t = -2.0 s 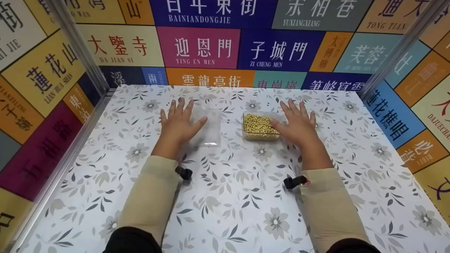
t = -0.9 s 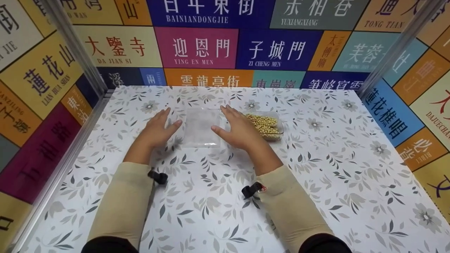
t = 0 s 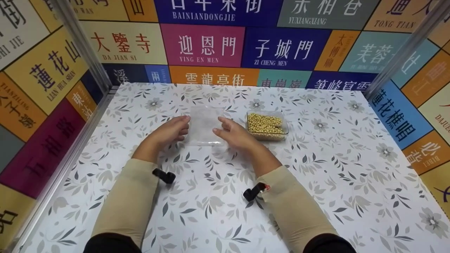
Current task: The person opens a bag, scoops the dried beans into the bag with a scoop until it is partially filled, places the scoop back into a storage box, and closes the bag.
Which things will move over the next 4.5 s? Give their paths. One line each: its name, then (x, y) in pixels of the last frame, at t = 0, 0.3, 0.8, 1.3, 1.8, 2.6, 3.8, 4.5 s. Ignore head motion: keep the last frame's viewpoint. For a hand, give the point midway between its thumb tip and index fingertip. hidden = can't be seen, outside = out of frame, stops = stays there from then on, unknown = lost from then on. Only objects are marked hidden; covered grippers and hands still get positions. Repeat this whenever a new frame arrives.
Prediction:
clear plastic zip bag: (205, 126) (206, 128) (205, 124) (209, 119) (234, 117) (250, 126) (253, 134) (252, 135)
left hand: (193, 114) (193, 120) (190, 118) (196, 112) (218, 109) (235, 109) (258, 103) (257, 106)
right hand: (220, 121) (223, 118) (228, 113) (233, 112) (258, 110) (276, 113) (265, 101) (259, 105)

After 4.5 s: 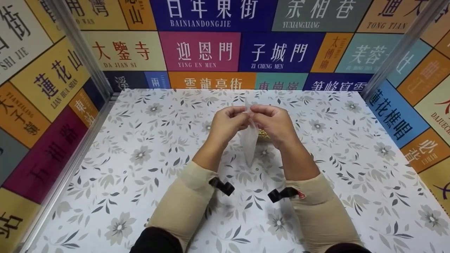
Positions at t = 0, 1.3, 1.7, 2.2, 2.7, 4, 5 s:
clear plastic zip bag: (249, 137) (248, 134) (248, 132) (244, 131) (244, 132) (249, 121) (240, 123)
left hand: (253, 108) (253, 111) (252, 111) (245, 111) (239, 112) (249, 111) (239, 107)
right hand: (255, 107) (255, 110) (258, 110) (266, 109) (272, 110) (269, 108) (269, 103)

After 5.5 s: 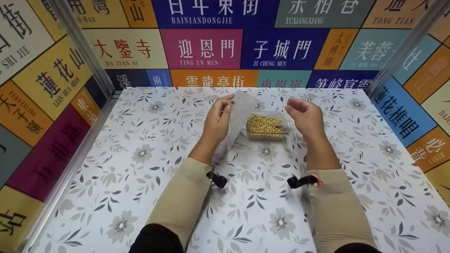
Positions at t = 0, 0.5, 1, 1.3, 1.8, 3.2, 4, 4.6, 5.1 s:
translucent plastic scoop: (279, 122) (279, 122) (277, 121) (277, 120) (276, 120) (275, 123) (274, 120) (273, 113) (271, 101)
right hand: (291, 100) (290, 109) (289, 114) (289, 115) (288, 115) (292, 115) (294, 115) (294, 110) (293, 98)

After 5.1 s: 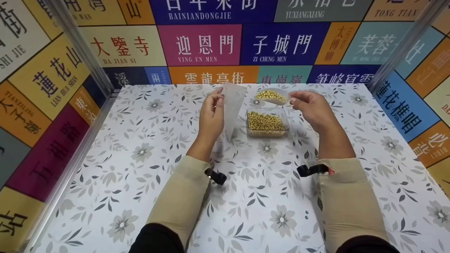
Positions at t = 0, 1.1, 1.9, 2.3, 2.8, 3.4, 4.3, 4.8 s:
translucent plastic scoop: (271, 97) (250, 83) (252, 82) (271, 86) (286, 107) (287, 118) (279, 122) (277, 123)
right hand: (294, 94) (273, 70) (274, 71) (292, 78) (305, 98) (305, 108) (292, 114) (290, 117)

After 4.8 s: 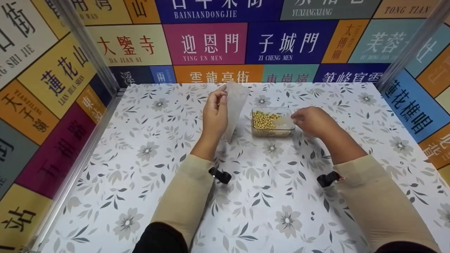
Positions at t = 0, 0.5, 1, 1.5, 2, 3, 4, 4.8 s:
translucent plastic scoop: (283, 122) (280, 123) (277, 124) (277, 124) (278, 123) (281, 110) (259, 83) (255, 82)
right hand: (296, 117) (293, 119) (290, 120) (293, 119) (296, 118) (303, 110) (283, 76) (275, 71)

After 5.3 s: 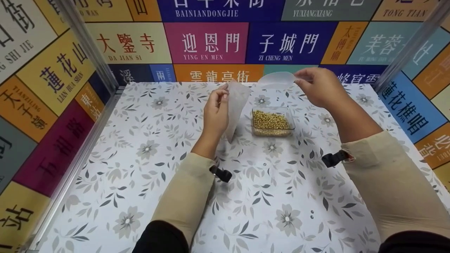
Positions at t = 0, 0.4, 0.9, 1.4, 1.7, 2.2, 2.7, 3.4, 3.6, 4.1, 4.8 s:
translucent plastic scoop: (276, 80) (286, 97) (289, 109) (285, 110) (281, 114) (281, 116) (277, 117) (276, 118) (275, 118) (273, 118) (280, 109)
right hand: (298, 75) (306, 92) (308, 103) (303, 104) (298, 107) (296, 111) (291, 113) (290, 113) (291, 114) (295, 115) (300, 110)

